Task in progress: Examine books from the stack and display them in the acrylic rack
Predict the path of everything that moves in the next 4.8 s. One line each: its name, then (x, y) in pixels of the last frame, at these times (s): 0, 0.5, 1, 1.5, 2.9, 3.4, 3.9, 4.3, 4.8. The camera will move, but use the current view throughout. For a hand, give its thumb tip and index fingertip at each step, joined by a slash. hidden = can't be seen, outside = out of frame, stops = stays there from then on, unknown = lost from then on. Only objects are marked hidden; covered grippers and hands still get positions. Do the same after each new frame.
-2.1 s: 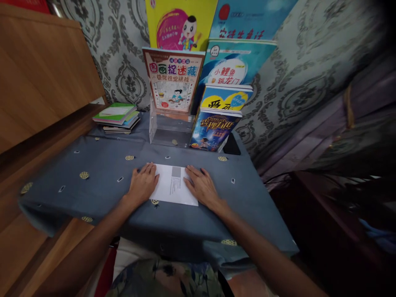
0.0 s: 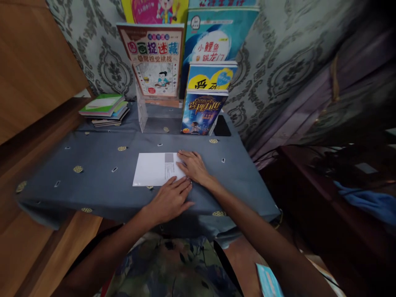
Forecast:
white booklet with grey markings: (160, 169) (164, 167) (164, 167) (164, 167) (165, 185) (162, 164) (163, 167) stops
left hand: (192, 202)/(192, 187) (152, 176)/(158, 163) (156, 175)/(158, 163) (156, 175)/(157, 164) (153, 198)/(159, 196) (147, 155)/(147, 158) (146, 160)/(148, 149) (149, 159)/(150, 146) (150, 157)/(153, 149)
right hand: (178, 162)/(176, 155) (152, 180)/(152, 163) (174, 162)/(175, 151) (188, 184)/(184, 169) (195, 200)/(188, 190) (184, 149)/(182, 155) (165, 161)/(158, 154) (158, 153)/(154, 145) (175, 146)/(170, 142)

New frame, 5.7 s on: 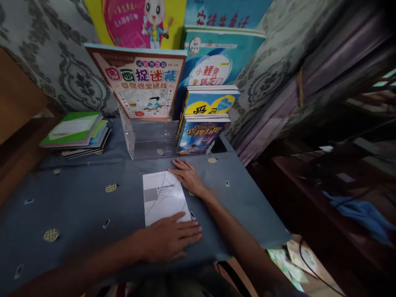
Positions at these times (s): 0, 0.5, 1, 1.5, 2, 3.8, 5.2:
white booklet with grey markings: (165, 198) (165, 212) (164, 213) (161, 209) (145, 135) (142, 90) (140, 88)
left hand: (188, 253)/(202, 236) (153, 215)/(156, 200) (147, 199)/(142, 186) (145, 214)/(146, 198) (119, 140)/(126, 134) (120, 89)/(119, 91) (121, 88)/(117, 92)
right hand: (173, 175)/(166, 170) (167, 205)/(161, 190) (165, 217)/(159, 201) (176, 197)/(175, 182) (172, 135)/(175, 134) (164, 86)/(167, 73) (164, 84)/(165, 73)

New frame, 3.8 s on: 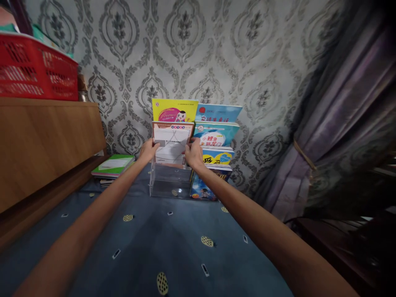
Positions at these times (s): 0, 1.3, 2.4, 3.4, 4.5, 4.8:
green picture book: (114, 164) (114, 164) (114, 164) (114, 164) (125, 238) (151, 242)
left hand: (158, 144)/(157, 145) (160, 143)/(156, 145) (159, 148)/(160, 147) (121, 180)/(119, 169) (129, 271)/(135, 269) (162, 282)/(168, 265)
right hand: (185, 145)/(187, 139) (185, 144)/(186, 139) (178, 192)/(176, 188) (169, 211)/(169, 211) (169, 217)/(167, 215) (175, 213)/(172, 213)

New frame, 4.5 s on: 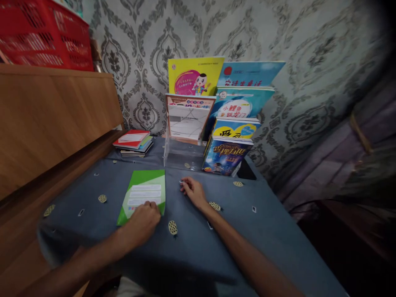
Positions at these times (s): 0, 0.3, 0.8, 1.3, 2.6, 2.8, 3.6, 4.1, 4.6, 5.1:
green picture book: (144, 196) (165, 201) (170, 197) stops
left hand: (149, 216)/(153, 216) (174, 227)/(179, 218) (175, 208)/(179, 199) (160, 182)/(162, 175) (148, 185)/(156, 182) (143, 196)/(153, 193) (166, 197)/(174, 193) (184, 189)/(191, 187) (183, 232)/(195, 229) (153, 207)/(161, 197)
right hand: (182, 183)/(180, 182) (188, 181)/(185, 181) (183, 189)/(179, 185) (162, 180)/(157, 172) (183, 183)/(182, 174) (182, 183)/(182, 174) (189, 174)/(186, 169) (191, 174)/(187, 169) (189, 175)/(187, 170) (167, 199)/(162, 192)

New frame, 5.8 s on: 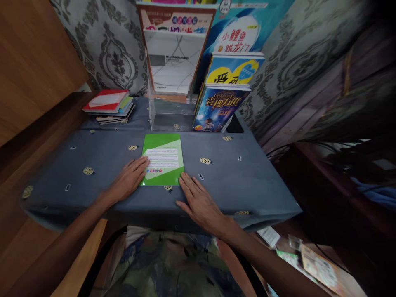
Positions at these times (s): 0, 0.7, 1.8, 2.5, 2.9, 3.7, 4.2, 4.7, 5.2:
green picture book: (162, 158) (170, 187) (162, 157) (162, 160) (163, 155) (163, 155) (152, 157) (147, 157) (146, 156)
left hand: (145, 173)/(151, 162) (141, 208)/(157, 197) (151, 142)/(150, 138) (147, 150)/(149, 149) (148, 145)/(151, 145) (158, 145)/(162, 142) (169, 147)/(167, 149) (170, 153)/(167, 151) (167, 147)/(165, 152)
right hand: (177, 201)/(175, 178) (203, 212)/(192, 201) (180, 149)/(180, 150) (183, 146)/(181, 142) (182, 144)/(178, 141) (183, 145)/(179, 142) (177, 150)/(171, 147) (184, 144)/(179, 142) (185, 143)/(180, 139)

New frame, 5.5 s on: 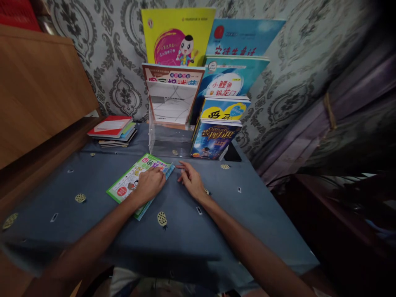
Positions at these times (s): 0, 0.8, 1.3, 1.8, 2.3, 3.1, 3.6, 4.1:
left hand: (164, 175)/(161, 180) (139, 222)/(151, 191) (149, 207)/(156, 187) (148, 203)/(153, 197) (147, 200)/(153, 198) (148, 206)/(154, 199) (128, 215)/(136, 206) (122, 209)/(126, 205)
right hand: (181, 170)/(176, 161) (168, 173)/(167, 166) (164, 167)/(163, 159) (164, 182)/(159, 176) (166, 193)/(160, 183) (160, 212)/(151, 207) (159, 215)/(153, 216) (150, 216)/(144, 215)

